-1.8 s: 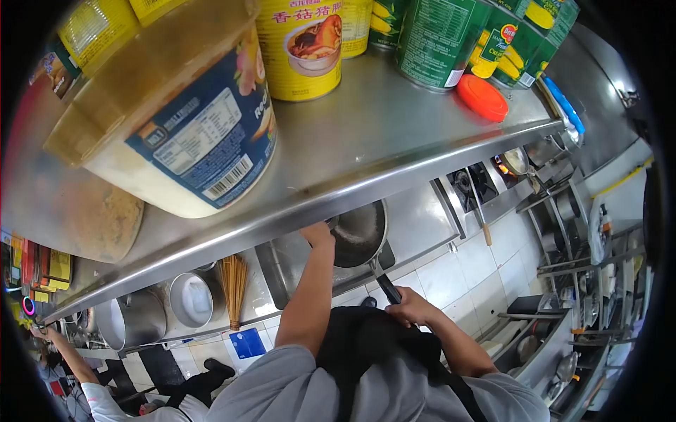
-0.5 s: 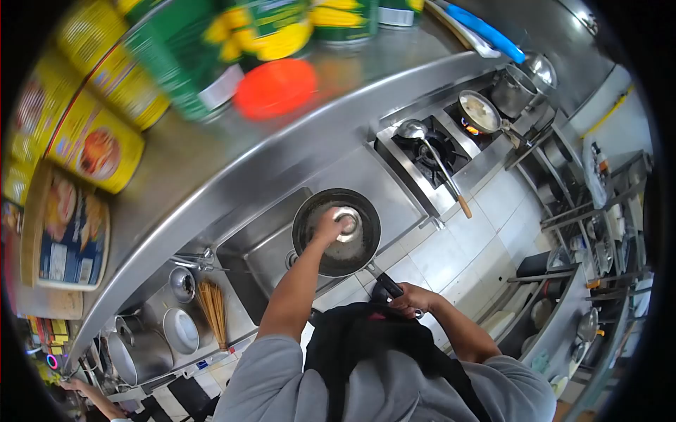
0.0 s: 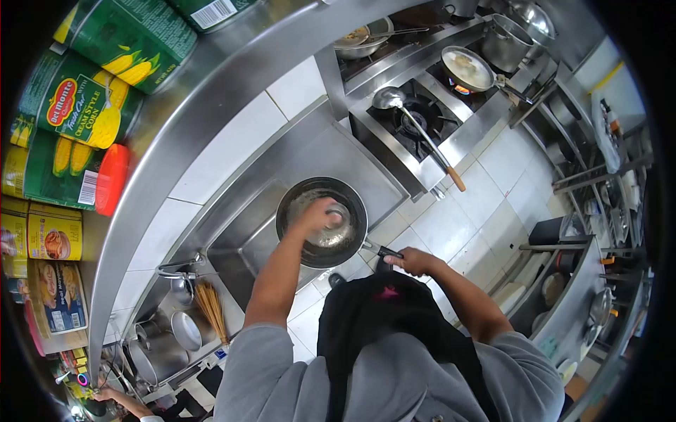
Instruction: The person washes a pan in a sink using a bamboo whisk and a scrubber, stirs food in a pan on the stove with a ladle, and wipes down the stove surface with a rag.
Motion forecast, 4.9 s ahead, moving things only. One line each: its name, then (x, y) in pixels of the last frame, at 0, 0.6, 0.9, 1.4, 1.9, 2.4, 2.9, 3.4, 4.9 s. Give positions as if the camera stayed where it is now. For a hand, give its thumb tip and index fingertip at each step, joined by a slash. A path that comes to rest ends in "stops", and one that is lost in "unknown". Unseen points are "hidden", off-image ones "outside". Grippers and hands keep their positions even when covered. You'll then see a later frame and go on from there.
black frying pan: (322, 223) (318, 224) (316, 229) (314, 225) (313, 218) (313, 215) (313, 212) (311, 213) (309, 216)
steel wool scrubber: (335, 215) (328, 218) (305, 207) (305, 206) (289, 197) (288, 194) (316, 182) (330, 193) (323, 183)
left hand: (335, 215)/(336, 202) (328, 221)/(331, 208) (297, 211)/(308, 201) (306, 214)/(311, 202) (293, 193)/(283, 185) (293, 188)/(286, 184) (320, 180)/(315, 173) (326, 189)/(321, 185) (323, 186)/(327, 181)
right hand: (386, 257)/(403, 268) (385, 248)/(406, 249) (382, 249)/(407, 251) (377, 250)/(403, 252) (369, 256)/(391, 266) (371, 253)/(391, 262) (373, 245)/(397, 252) (374, 247)/(397, 251) (370, 249)/(392, 258)

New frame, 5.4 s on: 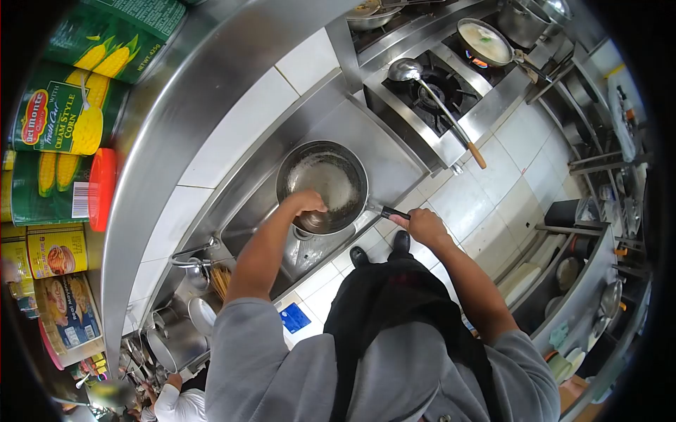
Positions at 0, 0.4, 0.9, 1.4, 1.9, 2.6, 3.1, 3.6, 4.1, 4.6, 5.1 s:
black frying pan: (322, 188) (324, 182) (287, 223) (248, 265) (246, 258) (260, 249) (265, 251) (267, 224) (265, 243) (262, 260) (264, 253)
steel wool scrubber: (314, 217) (265, 178) hidden hidden hidden hidden hidden hidden hidden hidden hidden
bamboo whisk: (221, 280) (221, 280) (221, 280) (232, 288) (251, 243) (250, 257) (249, 243) (287, 259) (255, 257) (266, 249) (252, 244)
left hand: (322, 208)/(321, 207) (267, 183)/(249, 172) (213, 205)/(207, 198) (243, 312)/(227, 308) (255, 267)/(244, 256) (252, 278)/(247, 263) (244, 267)/(237, 252) (282, 281)/(278, 269) (259, 278)/(251, 265) (260, 270)/(255, 254) (254, 265)/(250, 253)
right hand: (393, 218)/(416, 222) (393, 226)/(409, 239) (346, 264)/(354, 258) (306, 287)/(311, 279) (300, 291)/(303, 282) (315, 280)/(318, 274) (317, 280)/(319, 276) (328, 250)/(327, 244) (320, 280)/(323, 276) (314, 290)/(318, 284) (318, 284)/(320, 278)

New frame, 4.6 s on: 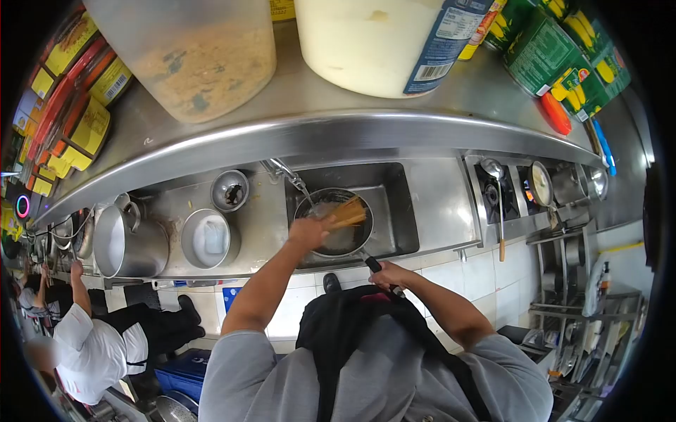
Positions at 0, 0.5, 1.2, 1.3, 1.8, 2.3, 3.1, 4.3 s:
black frying pan: (334, 223) (343, 218) (335, 217) (340, 218) (353, 220) (347, 224) (350, 210) (327, 214)
bamboo whisk: (342, 216) (326, 203) (339, 218) (325, 209) (318, 217) (321, 223) (365, 228) (265, 231)
left hand: (324, 231)/(332, 214) (318, 222)/(319, 210) (331, 238)/(332, 220) (317, 224)/(316, 207) (314, 215)/(321, 227) (317, 239)/(322, 224) (355, 238)/(357, 231) (340, 188)/(328, 173)
right hand: (371, 278)/(377, 274) (381, 273)/(387, 269) (370, 271)/(376, 266) (372, 270)/(377, 266) (374, 267)/(383, 265) (377, 273)/(388, 274) (385, 267)/(392, 262) (375, 274)/(380, 272)

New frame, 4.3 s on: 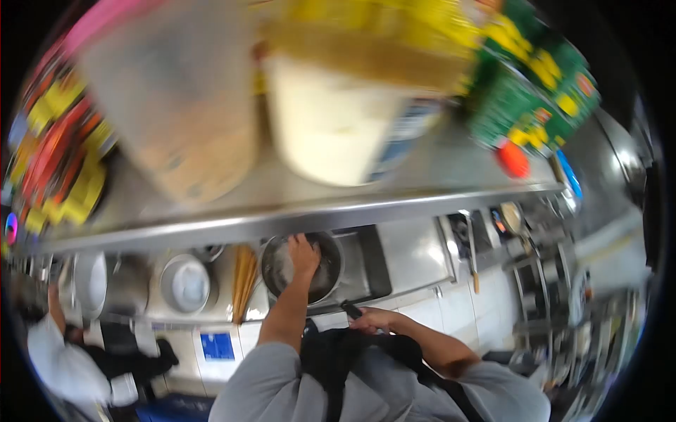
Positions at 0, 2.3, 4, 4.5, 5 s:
black frying pan: (302, 266) hidden (522, 351) (513, 360) (517, 355)
long-handled mesh strainer: hidden (545, 206) (575, 293) (539, 363) (540, 362)

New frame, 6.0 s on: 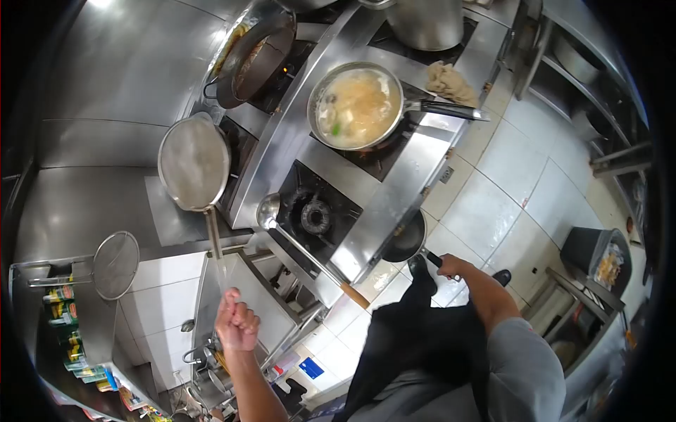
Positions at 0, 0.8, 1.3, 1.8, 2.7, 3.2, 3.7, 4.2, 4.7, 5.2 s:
steel ladle with wooden handle: (308, 253) (302, 250) (275, 205) (296, 171) (321, 173) (319, 194) (329, 199) (324, 196) (313, 216) (559, 369)
green vegetable piece: (336, 128) (336, 128) (336, 128) (336, 128) (336, 128) (336, 128) (357, 143) (361, 139) (406, 141) (588, 365)
left hand: (227, 295)/(235, 293) (348, 279)/(330, 277) (297, 258)/(293, 245) (301, 196)/(302, 197) (321, 203)/(319, 206) (323, 232)/(324, 228) (329, 245)/(331, 234) (321, 232)/(319, 230) (292, 257)/(295, 254) (513, 386)/(502, 393)
right hand: (438, 271)/(441, 270) (431, 272)/(430, 265) (521, 308)/(517, 311) (528, 325)/(528, 320) (502, 334)/(503, 329) (484, 353)/(481, 350) (491, 346)/(492, 340) (483, 368)/(481, 364) (490, 367)/(490, 362) (478, 395)/(474, 389)

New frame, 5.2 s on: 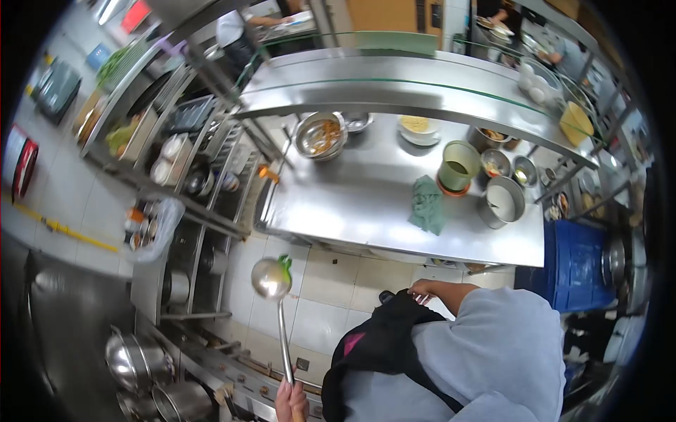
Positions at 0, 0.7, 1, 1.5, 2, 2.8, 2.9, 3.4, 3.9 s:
steel ladle with wooden handle: (282, 329) (388, 144) (382, 163) (266, 358) outside outside outside outside outside
left hand: (281, 387)/(293, 386) (390, 146)/(389, 149) (385, 185)/(384, 176) (286, 395)/(289, 385) outside outside outside outside outside
right hand: (406, 291)/(408, 293) (448, 299)/(447, 301) (442, 299)/(438, 302) (418, 283)/(419, 280) (307, 305)/(309, 304) (253, 314)/(256, 313) (237, 321)/(240, 320) (247, 328)/(251, 326) (249, 324)/(254, 323)

